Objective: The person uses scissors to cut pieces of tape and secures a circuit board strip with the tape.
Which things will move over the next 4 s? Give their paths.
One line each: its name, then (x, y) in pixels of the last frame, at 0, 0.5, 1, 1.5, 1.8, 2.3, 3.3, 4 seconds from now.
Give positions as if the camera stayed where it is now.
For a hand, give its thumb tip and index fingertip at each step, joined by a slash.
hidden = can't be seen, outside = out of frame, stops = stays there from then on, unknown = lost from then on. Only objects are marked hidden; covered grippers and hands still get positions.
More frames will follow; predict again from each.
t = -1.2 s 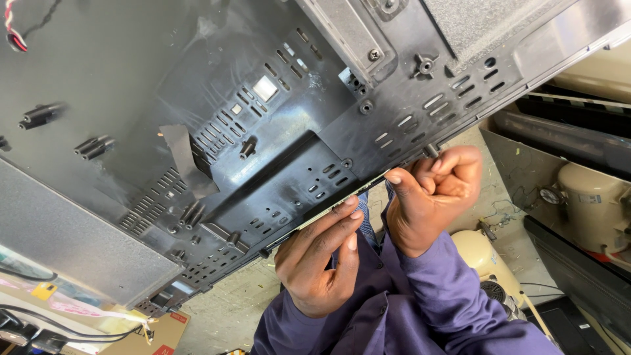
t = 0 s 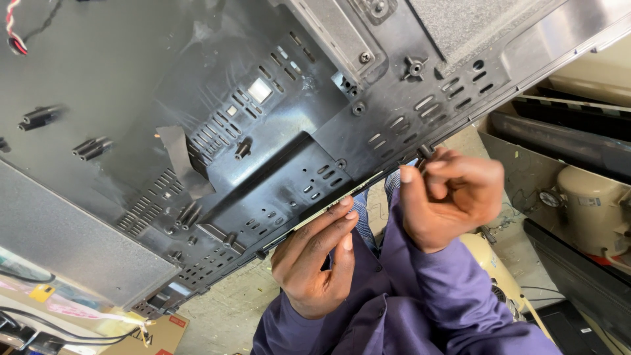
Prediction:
left hand: (344, 226)/(353, 213) (343, 224)/(353, 212) (342, 223)/(353, 210) (342, 224)/(354, 210) (342, 225)/(354, 211) (341, 225)/(352, 211) outside unknown
right hand: (407, 162)/(433, 168) (409, 150)/(458, 153) (369, 182)/(379, 199) (377, 230)/(379, 180) (371, 245)/(395, 176) (361, 204)/(385, 168) outside outside

